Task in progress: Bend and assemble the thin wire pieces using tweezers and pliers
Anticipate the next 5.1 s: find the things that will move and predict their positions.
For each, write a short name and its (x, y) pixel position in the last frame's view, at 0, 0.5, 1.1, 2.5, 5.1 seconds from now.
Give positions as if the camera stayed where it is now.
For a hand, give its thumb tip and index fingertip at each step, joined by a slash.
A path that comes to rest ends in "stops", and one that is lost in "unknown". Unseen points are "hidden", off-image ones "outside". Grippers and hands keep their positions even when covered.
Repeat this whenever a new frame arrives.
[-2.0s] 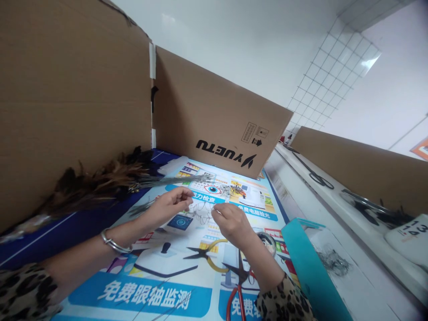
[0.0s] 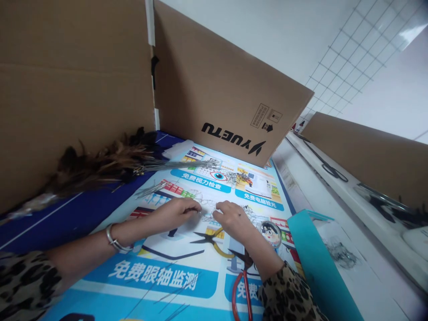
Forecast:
looped wire flower shape: (208, 212) (209, 217) (208, 223) (222, 198) (213, 199)
left hand: (196, 212)/(204, 212) (199, 222)/(204, 216) (193, 224)/(199, 222) (191, 205)/(196, 203) (183, 195)/(187, 187)
right hand: (219, 215)/(218, 216) (219, 213)/(216, 213) (218, 223)/(214, 222) (228, 189)/(229, 185) outside

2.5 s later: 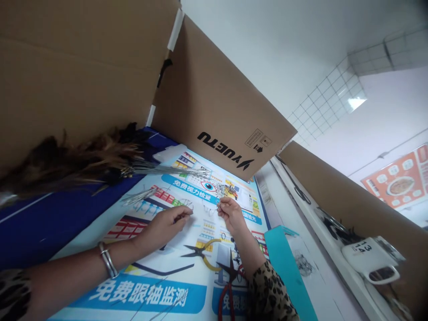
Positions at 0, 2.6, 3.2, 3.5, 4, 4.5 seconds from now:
left hand: (188, 219)/(192, 217) (182, 208)/(184, 199) (181, 212)/(187, 208) (179, 209)/(186, 205) (176, 207)/(184, 204) (177, 205)/(184, 201)
right hand: (223, 204)/(222, 200) outside outside outside outside outside

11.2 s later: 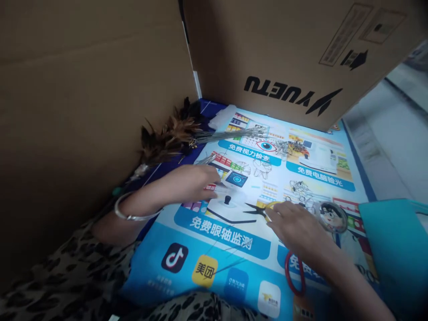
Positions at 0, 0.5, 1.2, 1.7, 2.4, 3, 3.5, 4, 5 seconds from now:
thin silver wire strand: hidden hidden hidden hidden (227, 226) (241, 211) (251, 192) (251, 191) (253, 189)
left hand: (217, 192)/(220, 182) (228, 253)/(235, 228) (227, 215)/(226, 219) (217, 211)/(217, 216) (209, 221)/(210, 225) (231, 213)/(238, 210) (240, 191)/(241, 197) (241, 192)/(240, 195) (242, 191)/(243, 194)
right hand: (272, 221)/(270, 214) (246, 266)/(244, 232) (252, 229)/(249, 230) (252, 230)/(248, 232) (247, 237)/(249, 236) (243, 224)/(240, 221) (262, 198)/(257, 201) stops

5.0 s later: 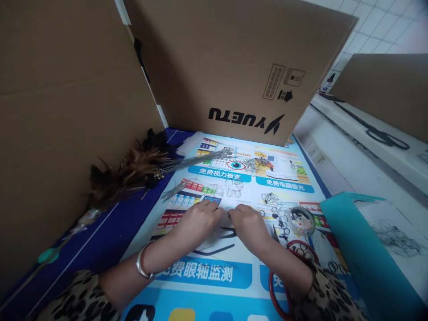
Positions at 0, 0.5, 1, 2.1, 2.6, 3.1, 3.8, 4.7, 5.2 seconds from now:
thin silver wire strand: (226, 211) (226, 210) (226, 211) (226, 211) (221, 209) (219, 217) (217, 219) (220, 220) (223, 224)
left hand: (214, 216)/(216, 219) (224, 211)/(222, 214) (227, 210)/(224, 213) (228, 212)/(224, 215) (215, 214)/(216, 216) (202, 231)/(201, 235) (202, 232)/(203, 236) (206, 224)/(207, 230) (214, 229)/(213, 232)
right hand: (235, 217)/(232, 220) (231, 212)/(229, 211) (229, 211)/(229, 211) (230, 211)/(229, 211) (229, 214)/(226, 211) (231, 213)/(227, 212) (225, 222)/(219, 219) (226, 224)/(225, 225) (226, 230)/(225, 235)

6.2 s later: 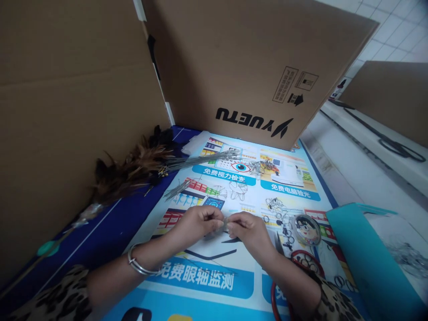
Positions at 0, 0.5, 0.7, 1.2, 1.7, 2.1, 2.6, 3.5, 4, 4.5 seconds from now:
left hand: (222, 222)/(221, 225) (228, 225)/(223, 226) (227, 224)/(223, 226) (222, 223)/(220, 225) (212, 233)/(214, 232) (214, 254)/(216, 257) (204, 254)/(218, 256) (214, 232)/(212, 236) (213, 234)/(212, 238) (214, 223)/(216, 229)
right hand: (229, 224)/(227, 223) (229, 222)/(229, 223) (229, 222)/(229, 224) (230, 221)/(228, 222) (235, 217)/(230, 217) (234, 218)/(228, 219) (232, 220)/(226, 223) (227, 233)/(224, 234) (228, 236)/(226, 238) (233, 225)/(226, 225)

